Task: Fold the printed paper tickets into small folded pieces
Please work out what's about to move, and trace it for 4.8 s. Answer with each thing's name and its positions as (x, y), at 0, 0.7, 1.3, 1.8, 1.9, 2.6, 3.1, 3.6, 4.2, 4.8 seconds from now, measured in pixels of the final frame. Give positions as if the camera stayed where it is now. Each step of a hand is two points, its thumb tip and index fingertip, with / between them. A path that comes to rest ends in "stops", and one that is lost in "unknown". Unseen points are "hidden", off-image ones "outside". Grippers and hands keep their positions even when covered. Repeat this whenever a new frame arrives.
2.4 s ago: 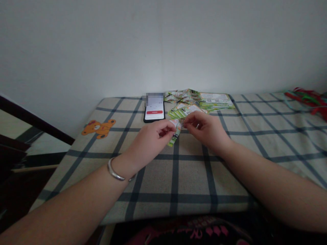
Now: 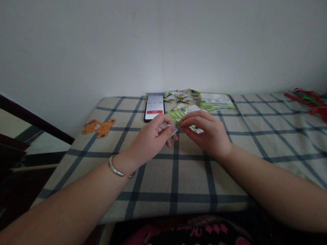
small folded green and white paper ticket: (171, 127) (174, 129) (177, 131) (178, 132) (178, 132) (176, 130) (175, 133) (172, 130) (174, 129) (175, 129)
left hand: (175, 128)/(172, 129) (173, 132)/(172, 132) (174, 133)/(169, 134) (174, 133)/(169, 136) (174, 133)/(169, 135) (172, 131)/(170, 132) (174, 132)/(175, 133) (172, 130)/(174, 130) (173, 130)/(171, 127) (172, 130)/(173, 132)
right hand: (184, 128)/(181, 128) (183, 129)/(180, 129) (182, 129)/(182, 130) (182, 130)/(179, 131) (182, 130)/(178, 131) (184, 129)/(182, 130) (182, 132)/(181, 134) (186, 129)/(185, 130) (180, 133)/(181, 131) (182, 130)/(183, 132)

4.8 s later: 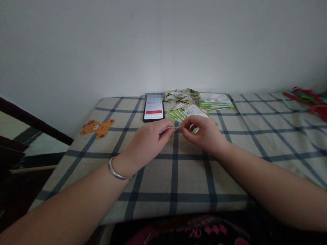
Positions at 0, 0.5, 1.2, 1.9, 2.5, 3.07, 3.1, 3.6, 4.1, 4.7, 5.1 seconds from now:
left hand: (171, 130)/(172, 132) (174, 133)/(173, 135) (172, 133)/(174, 136) (173, 133)/(175, 137) (172, 131)/(174, 134) (172, 126)/(174, 126) (171, 126)/(173, 125) (170, 124)/(171, 120) (170, 127)/(171, 122) (176, 135)/(175, 121) (176, 134)/(176, 121)
right hand: (181, 130)/(182, 131) (178, 130)/(181, 134) (179, 134)/(181, 135) (179, 136)/(181, 136) (182, 134)/(183, 133) (186, 125)/(187, 125) (186, 124)/(188, 124) (181, 127)/(182, 124) (178, 130)/(183, 129) (177, 129)/(179, 126) (178, 130)/(178, 126)

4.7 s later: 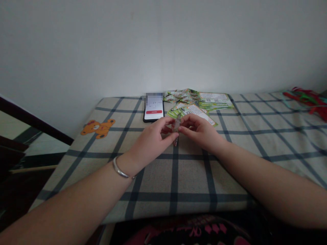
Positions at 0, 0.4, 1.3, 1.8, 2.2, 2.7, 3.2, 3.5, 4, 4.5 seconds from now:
small folded green and white paper ticket: (176, 129) (176, 128) (176, 130) (176, 133) (176, 135) stops
left hand: (176, 135)/(176, 121) (176, 134)/(176, 121) (173, 133)/(177, 121) (172, 135)/(177, 124) (172, 136)/(171, 130) (171, 137)/(172, 134) (171, 138)/(170, 135) (170, 138)/(169, 136) (171, 138)/(169, 139) (171, 139)/(173, 136)
right hand: (178, 129)/(179, 126) (178, 130)/(179, 126) (183, 129)/(178, 124) (185, 131)/(176, 125) (187, 134)/(177, 132) (185, 137)/(175, 135) (183, 136)/(173, 139) (183, 137)/(174, 141) (183, 138)/(175, 142) (185, 137)/(180, 142)

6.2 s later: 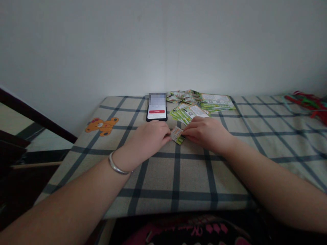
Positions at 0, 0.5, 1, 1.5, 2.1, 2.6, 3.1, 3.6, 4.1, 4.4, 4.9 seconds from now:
left hand: (172, 138)/(168, 137) (173, 139)/(170, 137) (172, 135)/(168, 136) (174, 138)/(170, 137) (171, 136)/(168, 137) (170, 137)/(168, 139) (176, 133)/(169, 140) (175, 134)/(169, 141) (174, 137)/(170, 138) (176, 137)/(173, 134) (175, 132)/(174, 126)

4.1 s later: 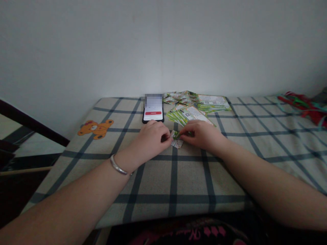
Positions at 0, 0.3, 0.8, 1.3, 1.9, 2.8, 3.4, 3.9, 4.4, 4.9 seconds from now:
small folded green and white paper ticket: (177, 140) (175, 139) (174, 135) (176, 131) (177, 133) (177, 132) (178, 134) (175, 136) (175, 140) (176, 142)
left hand: (171, 139)/(167, 140) (173, 139)/(169, 136) (172, 134)/(171, 128) (169, 130)/(173, 131) (171, 132)/(173, 134) (172, 132)/(173, 133) (172, 137)/(174, 136) (169, 135)/(169, 131) (170, 140)/(171, 137) (170, 144)/(169, 143)
right hand: (182, 136)/(180, 137) (181, 137)/(180, 139) (180, 134)/(180, 138) (181, 131)/(181, 132) (180, 131)/(184, 136) (181, 132)/(183, 134) (184, 129)/(188, 130) (183, 134)/(180, 132) (184, 139)/(178, 139) (182, 142)/(176, 142)

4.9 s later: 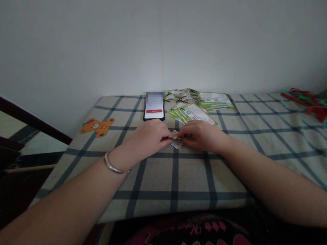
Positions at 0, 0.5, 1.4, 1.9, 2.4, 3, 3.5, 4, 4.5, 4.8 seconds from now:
left hand: (171, 142)/(170, 141) (170, 140)/(165, 140) (172, 134)/(165, 139) (171, 133)/(173, 129) (171, 134)/(174, 129) (169, 139)/(170, 140) (168, 140)/(171, 141) (167, 142)/(171, 142) (163, 140)/(169, 144) (161, 141)/(170, 142)
right hand: (183, 139)/(177, 140) (183, 137)/(185, 139) (182, 134)/(177, 130) (182, 134)/(177, 133) (182, 135)/(178, 134) (181, 137)/(178, 139) (181, 137)/(179, 141) (184, 138)/(182, 140) (189, 137)/(186, 141) (191, 136)/(187, 139)

